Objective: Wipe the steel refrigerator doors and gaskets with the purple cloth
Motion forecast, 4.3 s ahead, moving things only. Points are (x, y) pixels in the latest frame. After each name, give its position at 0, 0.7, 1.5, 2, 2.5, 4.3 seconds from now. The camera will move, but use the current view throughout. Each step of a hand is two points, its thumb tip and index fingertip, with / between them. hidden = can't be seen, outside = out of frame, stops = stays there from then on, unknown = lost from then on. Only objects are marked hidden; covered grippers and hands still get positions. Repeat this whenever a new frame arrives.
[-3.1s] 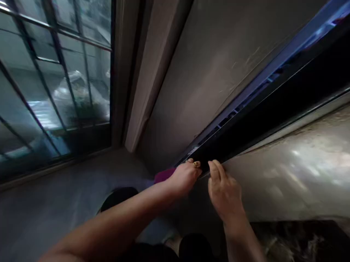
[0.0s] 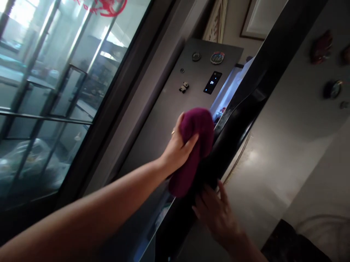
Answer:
purple cloth: (194, 146) (210, 145) (158, 227) (209, 143) (193, 178) (140, 254)
steel refrigerator door with black edge and bins: (265, 156) (253, 162) (242, 162) (248, 162) (242, 161) (213, 192)
left hand: (195, 134)/(183, 113) (220, 146)/(217, 137) (158, 250)/(168, 216) (214, 153)/(213, 135) (192, 196)/(200, 178) (144, 252)/(149, 258)
right hand: (197, 202)/(194, 200) (199, 203)/(201, 212) (201, 205)/(198, 207) (198, 202)/(201, 211) (198, 204)/(196, 208) (201, 207)/(202, 212)

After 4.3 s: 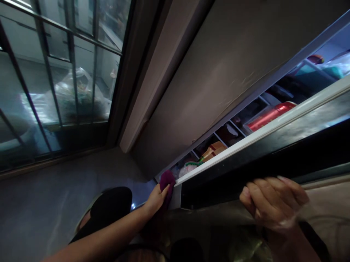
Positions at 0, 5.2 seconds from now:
purple cloth: (167, 183) (187, 147)
steel refrigerator door with black edge and bins: (279, 178) (298, 157)
left hand: (170, 184)/(173, 187) (186, 147)/(193, 144)
right hand: (247, 184)/(245, 189) (212, 157)/(211, 149)

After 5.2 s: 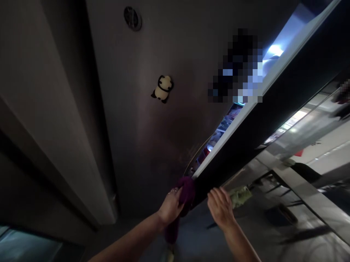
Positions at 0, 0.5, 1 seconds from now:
purple cloth: (183, 200) (184, 196) (232, 156)
steel refrigerator door with black edge and bins: (273, 149) (278, 158) (303, 157)
left hand: (183, 203)/(185, 187) (184, 194)/(186, 181) (236, 160)/(230, 144)
right hand: (212, 196)/(207, 192) (220, 175)/(244, 167) (227, 184)/(256, 178)

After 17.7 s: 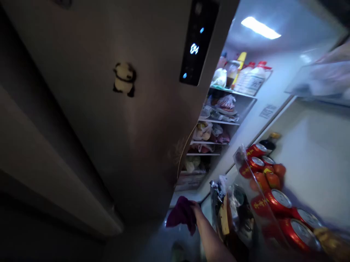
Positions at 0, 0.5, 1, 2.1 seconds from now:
purple cloth: hidden (224, 102) outside hidden

